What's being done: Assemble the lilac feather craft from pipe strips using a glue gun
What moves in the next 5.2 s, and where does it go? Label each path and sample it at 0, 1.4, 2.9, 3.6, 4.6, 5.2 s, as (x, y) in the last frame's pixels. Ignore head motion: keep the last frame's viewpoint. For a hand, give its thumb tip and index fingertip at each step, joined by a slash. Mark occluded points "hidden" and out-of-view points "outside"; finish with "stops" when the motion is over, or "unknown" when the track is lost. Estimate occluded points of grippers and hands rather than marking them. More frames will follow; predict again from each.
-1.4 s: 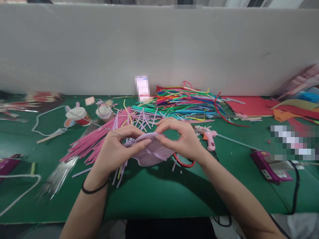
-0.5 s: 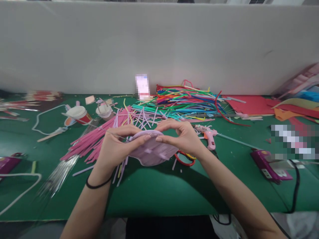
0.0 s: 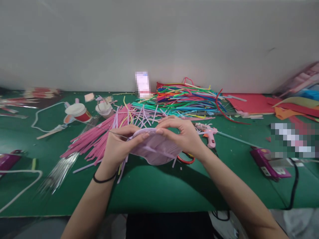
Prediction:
lilac pipe-cleaner feather craft: (154, 147) (154, 148) (152, 140) (150, 140) (150, 142) (152, 144)
left hand: (149, 135)/(146, 136) (147, 133)/(143, 137) (153, 144)/(147, 131) (151, 141)/(147, 132) (152, 142)/(147, 133) (153, 144)/(150, 136)
right hand: (158, 128)/(156, 132) (164, 140)/(166, 141) (167, 138)/(166, 137) (169, 141)/(173, 121) (172, 143)/(164, 139) (166, 142)/(167, 145)

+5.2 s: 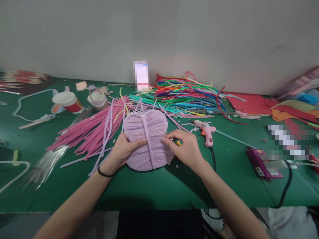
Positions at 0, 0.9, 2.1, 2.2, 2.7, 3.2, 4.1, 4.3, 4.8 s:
right hand: (163, 139)/(164, 142) (162, 145)/(165, 145) (162, 146)/(167, 146) (162, 145)/(166, 146) (161, 142)/(166, 144) (161, 144)/(164, 142) (172, 130)/(164, 137) (170, 132)/(162, 139) (162, 144)/(159, 140)

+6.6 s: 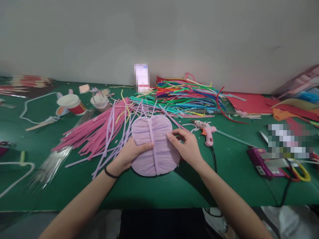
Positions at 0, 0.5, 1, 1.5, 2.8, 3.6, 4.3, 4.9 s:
lilac pipe-cleaner feather craft: (155, 145) (154, 146) (154, 147) (154, 149) (156, 152) (154, 151) (155, 155) (157, 160)
left hand: (155, 144)/(153, 130) (155, 146)/(152, 130) (155, 147)/(154, 131) (157, 147)/(154, 132) (159, 151)/(158, 136) (156, 149)/(155, 137) (158, 153)/(157, 139) (159, 153)/(160, 146)
right hand: (167, 135)/(168, 138) (166, 136)/(169, 140) (168, 136)/(170, 140) (170, 134)/(171, 138) (174, 132)/(172, 131) (186, 127)/(179, 132) (178, 129)/(182, 129) (182, 126)/(176, 128)

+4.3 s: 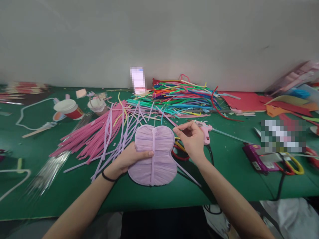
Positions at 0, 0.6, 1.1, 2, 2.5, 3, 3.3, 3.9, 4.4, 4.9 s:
lilac pipe-cleaner feather craft: (153, 155) (155, 161) (154, 164) (152, 172) (152, 171) (152, 169) stops
left hand: (156, 153)/(155, 140) (157, 154)/(158, 147) (158, 155)/(159, 148) (156, 147)/(155, 148) (155, 145)/(154, 146) (153, 144)/(153, 145) (153, 144)/(154, 145) (152, 143)/(152, 143) (152, 142)/(152, 142) (154, 143)/(154, 142)
right hand: (174, 129)/(178, 129) (178, 126)/(173, 129) (165, 139)/(163, 137) (160, 143)/(161, 145) (160, 141)/(161, 144) (160, 139)/(162, 143) (161, 139)/(163, 143) (162, 138)/(162, 140) (160, 139)/(159, 140) (158, 141)/(160, 141)

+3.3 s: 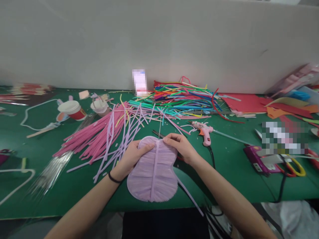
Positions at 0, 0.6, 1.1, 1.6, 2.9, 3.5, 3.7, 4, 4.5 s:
lilac pipe-cleaner feather craft: (154, 169) (153, 168) (153, 168) (154, 168) (140, 128) (141, 129) (140, 128) (138, 128) (141, 133)
left hand: (155, 145)/(155, 145) (153, 143)/(153, 144) (153, 142)/(154, 143) (155, 143)/(156, 143) (137, 136)/(137, 125) (143, 138)/(138, 125) (143, 138)/(139, 126) (141, 138)/(137, 126) (143, 140)/(141, 129)
right hand: (163, 140)/(165, 143) (164, 139)/(164, 140) (162, 139)/(161, 140) (159, 141)/(161, 142) (166, 138)/(166, 134) (155, 147)/(157, 151) (155, 146)/(157, 150) (159, 142)/(159, 147) (162, 140)/(164, 142)

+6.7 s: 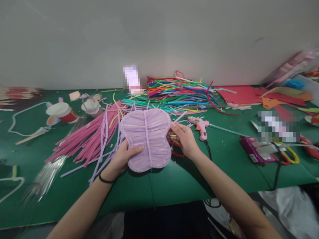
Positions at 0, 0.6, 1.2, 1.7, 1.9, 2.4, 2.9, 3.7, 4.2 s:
lilac pipe-cleaner feather craft: (147, 139) (147, 139) (146, 139) (148, 140) (148, 140) (173, 102) (149, 141) (138, 133) (129, 128)
left hand: (145, 146)/(142, 135) (144, 146)/(141, 136) (133, 131)/(140, 131) (134, 132)/(133, 139) (133, 131)/(133, 138) (109, 126)/(119, 126) (140, 138)/(140, 132) (136, 136)/(137, 126) (135, 131)/(129, 123)
right hand: (170, 125)/(167, 131) (169, 125)/(168, 137) (164, 128)/(164, 138) (161, 134)/(164, 137) (161, 133)/(162, 136) (180, 118)/(183, 120) (163, 146)/(159, 144) (163, 131)/(159, 128) (195, 125)/(203, 130)

